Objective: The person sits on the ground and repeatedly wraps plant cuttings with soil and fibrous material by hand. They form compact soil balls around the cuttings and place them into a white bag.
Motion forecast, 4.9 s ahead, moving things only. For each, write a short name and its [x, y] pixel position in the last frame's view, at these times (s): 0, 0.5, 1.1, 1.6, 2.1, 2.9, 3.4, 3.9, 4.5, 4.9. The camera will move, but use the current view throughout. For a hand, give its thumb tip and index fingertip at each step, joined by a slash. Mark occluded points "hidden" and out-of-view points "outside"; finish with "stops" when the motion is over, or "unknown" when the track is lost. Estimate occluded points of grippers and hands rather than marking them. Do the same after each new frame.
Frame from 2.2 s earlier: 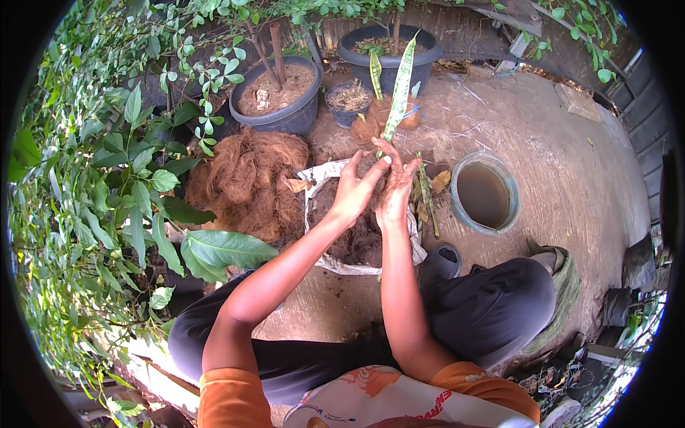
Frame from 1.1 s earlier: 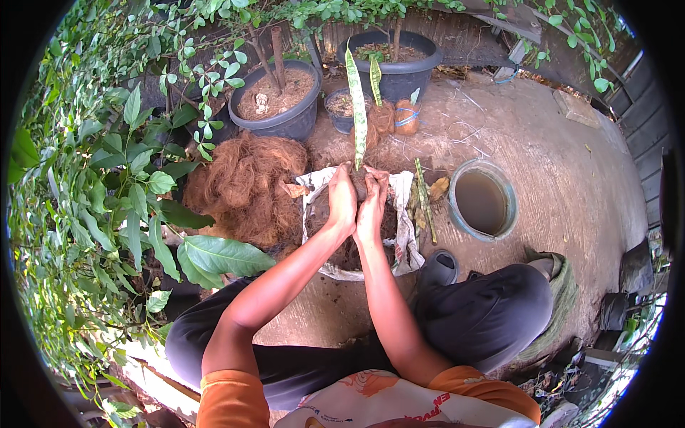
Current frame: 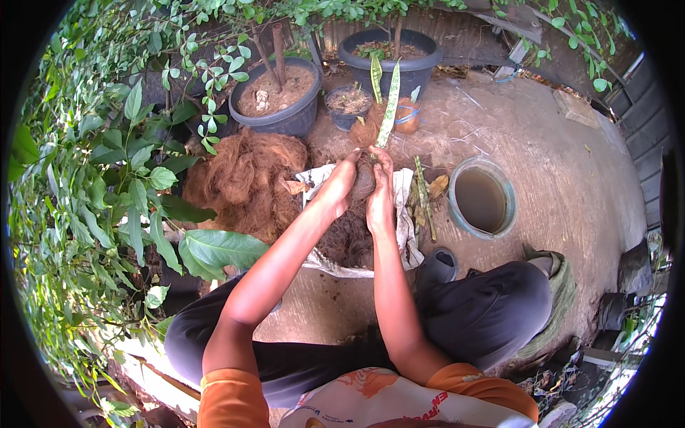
left hand: [355, 149]/[374, 155] [388, 179]/[386, 151] [379, 198]/[374, 163] [372, 186]/[367, 173] [350, 157]/[369, 148] [348, 157]/[364, 158] [360, 140]/[370, 144] [379, 159]/[376, 157] [362, 150]/[369, 151] [346, 145]/[358, 146]
right hand: [380, 165]/[372, 152] [395, 168]/[380, 156] [384, 170]/[371, 162] [375, 169]/[360, 160] [391, 164]/[379, 154] [374, 164]/[361, 158] [390, 158]/[376, 149] [408, 163]/[380, 137] [412, 158]/[382, 140] [376, 159]/[371, 146]

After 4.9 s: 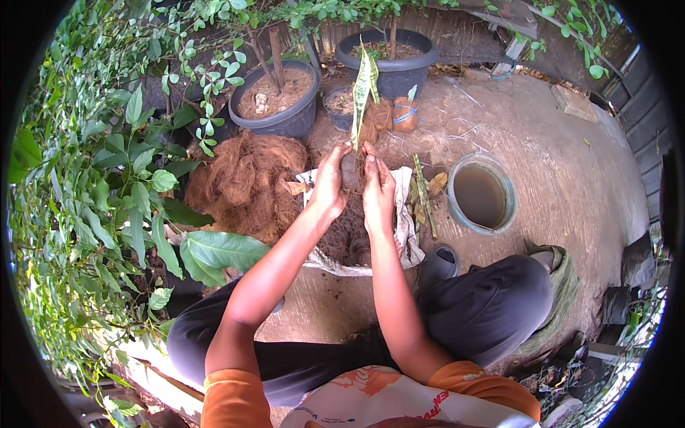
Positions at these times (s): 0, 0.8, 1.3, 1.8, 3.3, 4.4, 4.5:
snake plant cutting with soil ball: [353, 167] [352, 167] [351, 166] [353, 167] [352, 165] [369, 180] [370, 174]
left hand: [342, 144]/[354, 145] [342, 138]/[358, 146] [341, 139]/[360, 146] [341, 145]/[357, 148] [353, 148]/[352, 144] [374, 182]/[375, 166] [355, 157]/[361, 147]
right hand: [372, 157]/[367, 145] [364, 164]/[365, 151] [352, 166]/[361, 148] [357, 164]/[362, 156] [362, 161]/[362, 148] [389, 165]/[373, 154] [386, 159]/[374, 148]

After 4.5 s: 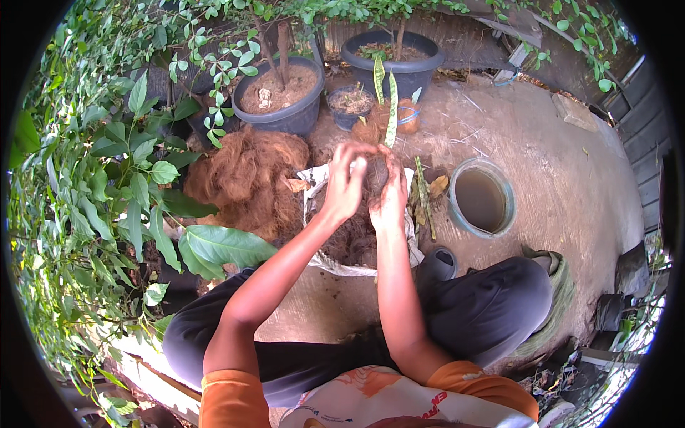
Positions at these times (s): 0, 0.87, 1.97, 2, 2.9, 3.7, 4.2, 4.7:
snake plant cutting with soil ball: [375, 173] [376, 171] [379, 177] [377, 177] [289, 171] [288, 173] [293, 173] [296, 172]
left hand: [362, 156]/[367, 146] [375, 154]/[378, 151] [389, 172]/[388, 166] [388, 174]/[388, 168] [283, 151]/[288, 149] [277, 156]/[285, 153] [282, 157]/[290, 155] [282, 157]/[291, 154]
right hand: [391, 159]/[379, 148] [407, 160]/[404, 139] [407, 165]/[394, 147] [406, 166]/[393, 148] [380, 174]/[378, 175] [374, 190]/[380, 171] [375, 190]/[379, 180] [375, 193]/[382, 174]

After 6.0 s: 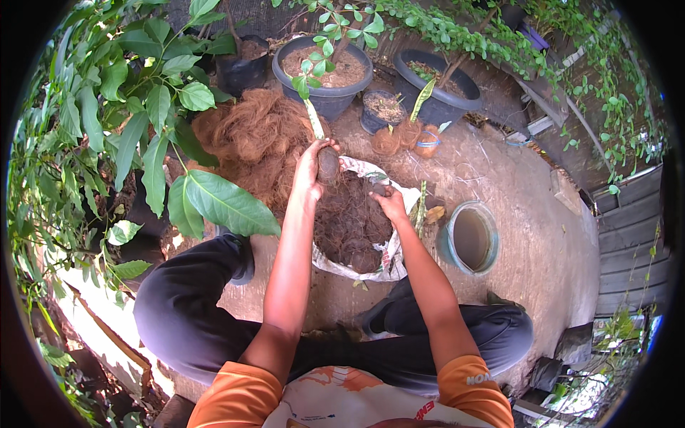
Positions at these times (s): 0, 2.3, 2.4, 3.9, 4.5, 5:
snake plant cutting with soil ball: [327, 160] [361, 185] [358, 184] [341, 187] [342, 187] [333, 179]
left hand: [319, 140]/[329, 141] [371, 193]/[356, 181] [371, 193]/[356, 183] [344, 169]/[341, 172] [319, 159]/[335, 163] [310, 152]/[323, 158]
right hand: [368, 193]/[376, 187] [369, 184]/[377, 178] [369, 185]/[377, 179] [373, 182]/[381, 177] [353, 183]/[360, 171] [331, 192]/[339, 170]

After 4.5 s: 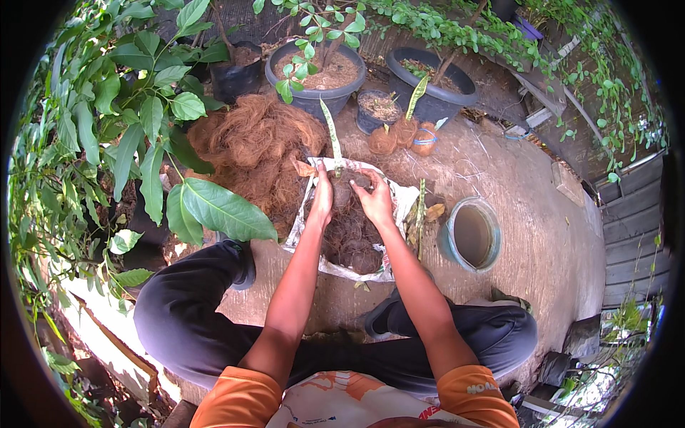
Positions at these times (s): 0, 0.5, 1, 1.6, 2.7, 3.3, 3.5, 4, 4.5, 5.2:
snake plant cutting with soil ball: [341, 188] [332, 181] [336, 174] [346, 168] [391, 189] [383, 193] [384, 194] [397, 195] [376, 177] [377, 172]
left hand: [318, 161]/[334, 164] [308, 154]/[322, 159] [319, 148]/[325, 153] [331, 147]/[340, 156] [404, 199]/[406, 186] [398, 205]/[403, 197] [399, 204]/[402, 197] [408, 205]/[409, 180] [390, 158]/[382, 158] [370, 147]/[376, 150]
right hand: [353, 183]/[359, 171] [330, 193]/[338, 171] [342, 178]/[352, 154] [346, 167]/[347, 155] [403, 183]/[391, 168] [399, 184]/[386, 169] [398, 184]/[385, 170] [406, 183]/[395, 170] [397, 165]/[381, 153] [407, 162]/[390, 152]

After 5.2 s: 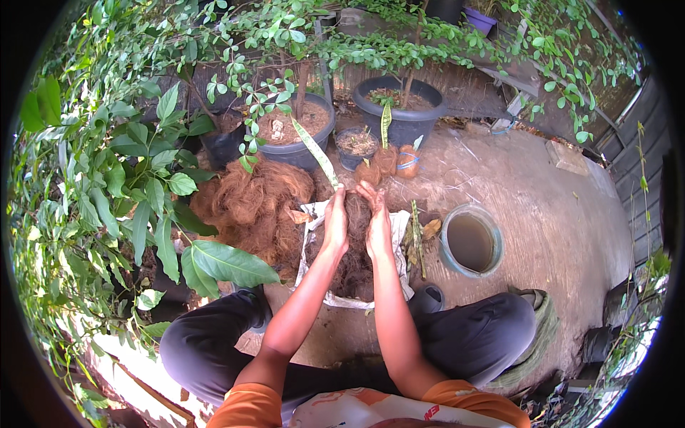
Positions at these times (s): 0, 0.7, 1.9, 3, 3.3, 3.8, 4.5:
snake plant cutting with soil ball: [355, 208] [366, 211] [360, 222] [358, 215] [359, 212] [363, 217] [360, 209]
left hand: [342, 188]/[352, 187] [370, 208]/[374, 193] [370, 228]/[374, 219] [360, 201]/[353, 196] [347, 188]/[358, 186] [354, 191]/[344, 184] [368, 195]/[342, 190]
right hand: [379, 192]/[365, 186] [379, 203]/[369, 192] [378, 208]/[363, 206] [378, 198]/[364, 184] [382, 191]/[370, 182] [372, 201]/[365, 195] [381, 198]/[368, 190]

